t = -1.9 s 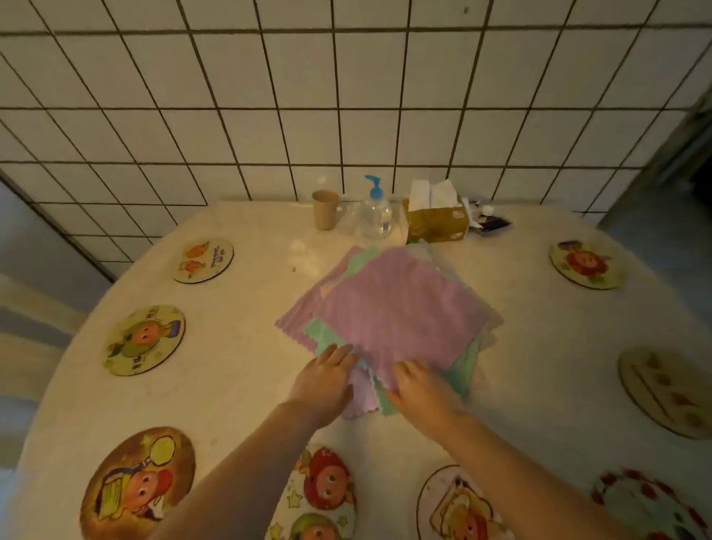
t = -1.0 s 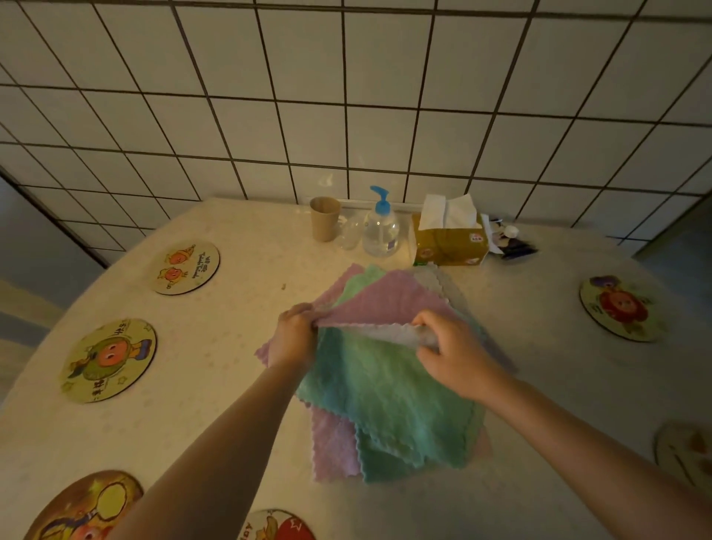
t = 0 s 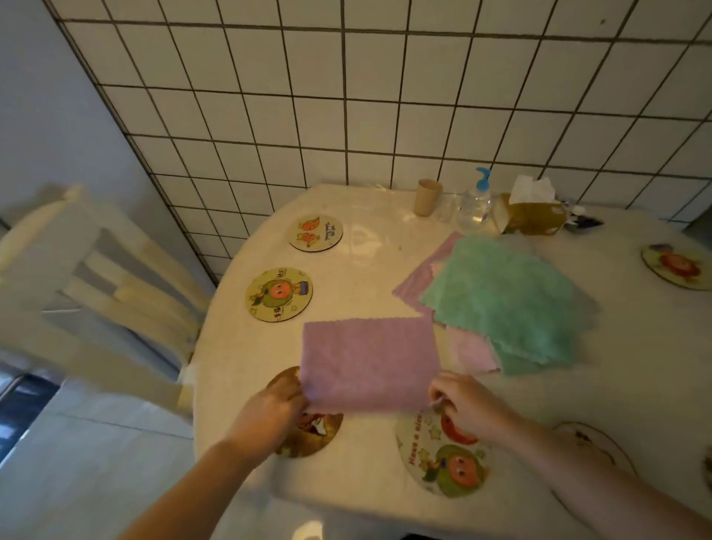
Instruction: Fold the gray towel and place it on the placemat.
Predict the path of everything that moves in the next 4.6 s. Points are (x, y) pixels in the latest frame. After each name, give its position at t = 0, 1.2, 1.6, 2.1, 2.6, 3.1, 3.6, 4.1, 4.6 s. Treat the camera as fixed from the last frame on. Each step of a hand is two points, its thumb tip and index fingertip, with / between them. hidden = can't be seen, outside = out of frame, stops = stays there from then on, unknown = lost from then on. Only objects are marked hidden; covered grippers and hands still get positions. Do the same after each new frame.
gray and purple towel: (369, 365) (374, 359) (376, 358) (373, 361) (375, 361) (375, 360) (391, 379) (400, 407) (368, 380)
left hand: (296, 439)/(310, 419) (312, 338)/(308, 348) (322, 340)/(305, 328) (310, 396)/(319, 371) (351, 423)/(352, 390) (364, 407)/(353, 376) (422, 442)/(430, 401) (417, 447)/(410, 413) (360, 395)/(359, 393)
right hand: (441, 402)/(433, 408) (435, 329)/(441, 334) (437, 341)/(443, 332) (444, 435)/(413, 392) (443, 422)/(403, 387) (453, 426)/(417, 398) (448, 396)/(424, 394) (452, 406)/(418, 404) (386, 358)/(392, 364)

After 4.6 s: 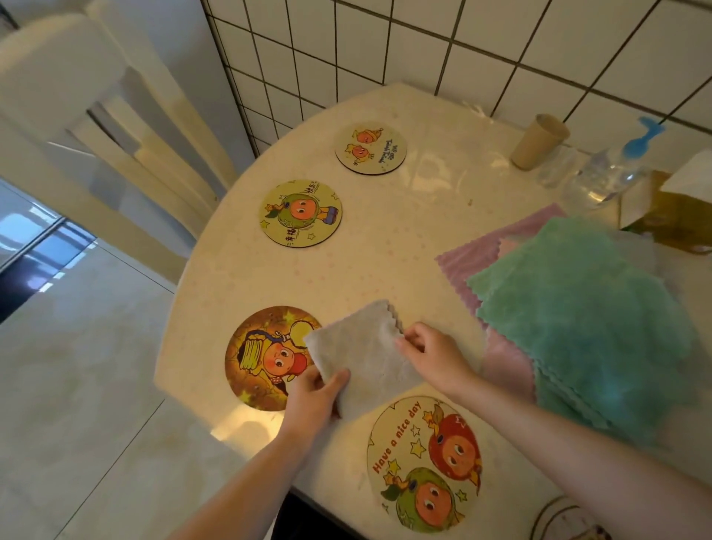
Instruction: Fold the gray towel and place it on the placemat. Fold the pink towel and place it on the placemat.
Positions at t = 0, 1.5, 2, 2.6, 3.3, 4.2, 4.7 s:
gray and purple towel: (363, 356) (371, 360) (365, 271) (363, 147) (373, 142) stops
pink and green towel: (578, 321) (578, 321) (578, 321) (578, 321) (578, 321) (578, 321) (558, 307)
left hand: (346, 370)/(347, 365) (353, 399)/(342, 383) (327, 284)/(316, 274) (333, 124)/(326, 121) (342, 116)/(340, 110) (524, 351)/(532, 347) (535, 357)/(547, 347)
right hand: (394, 339)/(399, 348) (380, 320)/(375, 306) (401, 250)/(402, 242) (403, 158)/(406, 155) (414, 165)/(419, 160) (557, 386)/(568, 374) (570, 393)/(578, 393)

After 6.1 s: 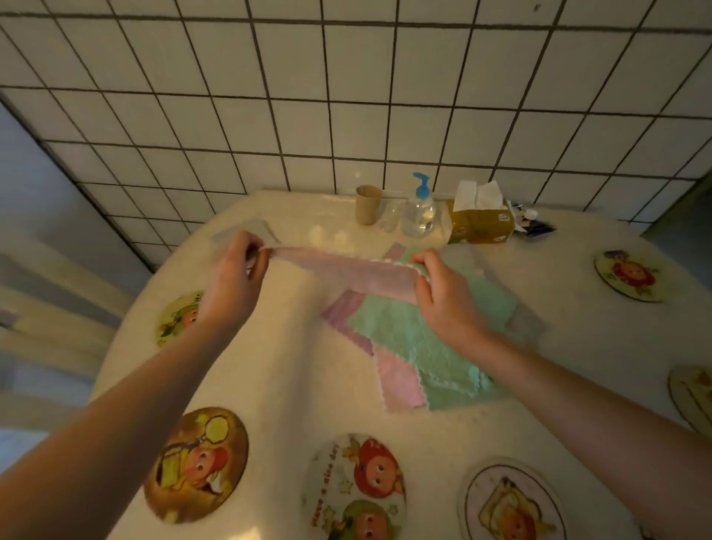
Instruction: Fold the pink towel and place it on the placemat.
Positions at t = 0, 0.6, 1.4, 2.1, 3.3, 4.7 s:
pink and green towel: (347, 273) (290, 457) (300, 425) (304, 415) (295, 413) (258, 438)
left hand: (265, 248)/(262, 246) outside (224, 389)/(220, 398) (244, 411)/(249, 393) (312, 484)/(311, 439) (234, 467)/(235, 457)
right hand: (416, 274)/(410, 264) outside/(346, 539) (366, 395)/(368, 409) (364, 404)/(363, 385) (355, 484)/(313, 443) (273, 408)/(296, 405)

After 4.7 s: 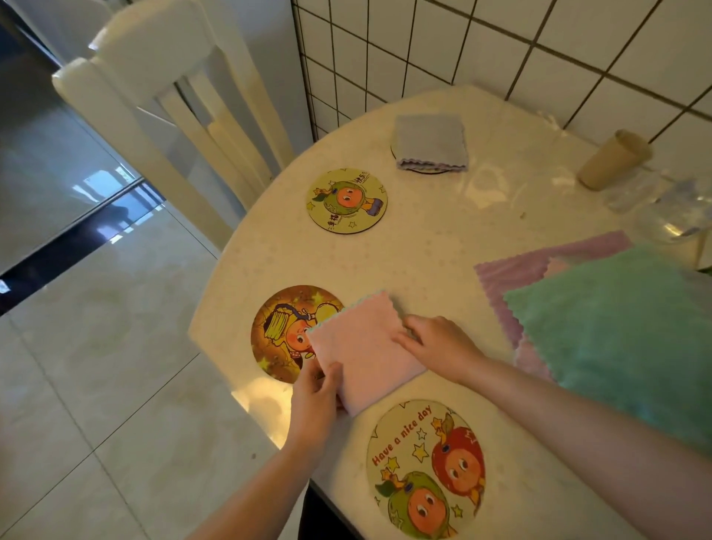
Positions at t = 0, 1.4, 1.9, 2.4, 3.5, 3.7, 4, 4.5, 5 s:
pink and green towel: (365, 351) (365, 349) (338, 233) (349, 196) stops
pink and green towel: (617, 328) (617, 328) (617, 328) (617, 328) (617, 328) (617, 328) (617, 339) (628, 328) (640, 303)
left hand: (336, 363)/(339, 354) (349, 382)/(339, 376) (299, 217)/(294, 218) (331, 171)/(325, 165) (428, 273)/(443, 263) (496, 341)/(511, 334) (548, 408)/(582, 393) (591, 374)/(596, 362) (602, 265)/(589, 263)
right hand: (393, 334)/(415, 345) (382, 310)/(379, 298) (380, 236)/(381, 231) (376, 217)/(376, 216) (520, 321)/(519, 314) (583, 420)/(594, 405) (617, 484)/(628, 466) (711, 401)/(707, 413) outside

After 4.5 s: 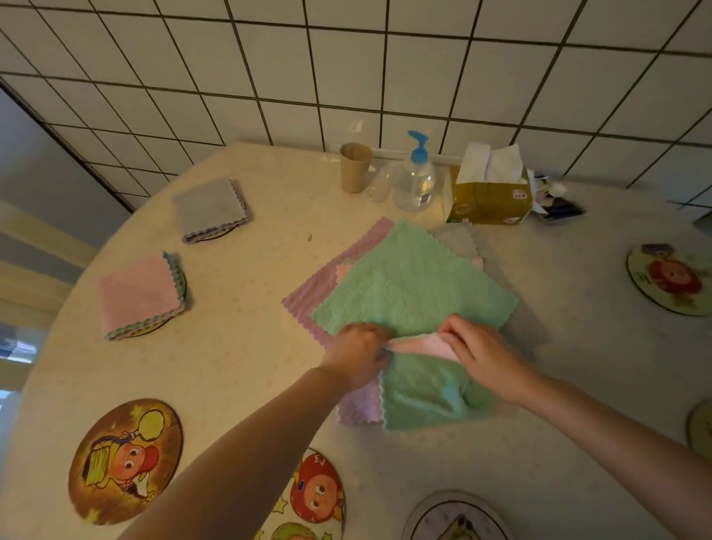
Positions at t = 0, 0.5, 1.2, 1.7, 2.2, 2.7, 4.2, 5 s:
pink and green towel: (414, 292) (411, 269) (295, 356) (251, 522) (261, 490) (279, 464) (273, 445) (275, 443)
left hand: (386, 349)/(391, 335) (345, 264)/(340, 265) (157, 393)/(162, 382) outside (129, 509)/(139, 505) (167, 452)/(173, 446) (233, 539)/(252, 482) (187, 534)/(198, 487)
right hand: (441, 334)/(443, 344) (482, 272)/(476, 277) (369, 406)/(367, 412) outside (332, 518)/(333, 510) (355, 439)/(355, 439) (316, 477)/(304, 453) outside/(300, 527)

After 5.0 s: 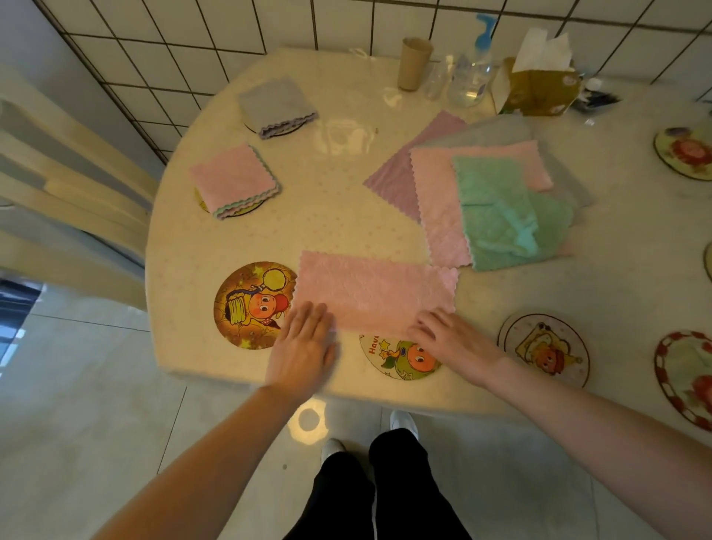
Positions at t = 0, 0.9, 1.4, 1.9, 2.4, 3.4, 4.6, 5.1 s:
pink and green towel: (376, 295) (397, 337) (374, 311) (360, 308) (358, 311) (267, 301) (256, 303) (256, 303)
left hand: (335, 343)/(329, 319) (426, 396)/(417, 366) (365, 325)/(371, 353) (336, 324)/(333, 336) (334, 330)/(318, 336) (224, 304)/(228, 309) (351, 284)/(348, 266) (499, 297)/(505, 268)
right hand: (452, 358)/(422, 335) (472, 340)/(429, 341) (421, 312)/(418, 312) (372, 276)/(368, 267) (367, 274)/(378, 265) (274, 261)/(271, 246) (417, 257)/(415, 251) (574, 266)/(561, 250)

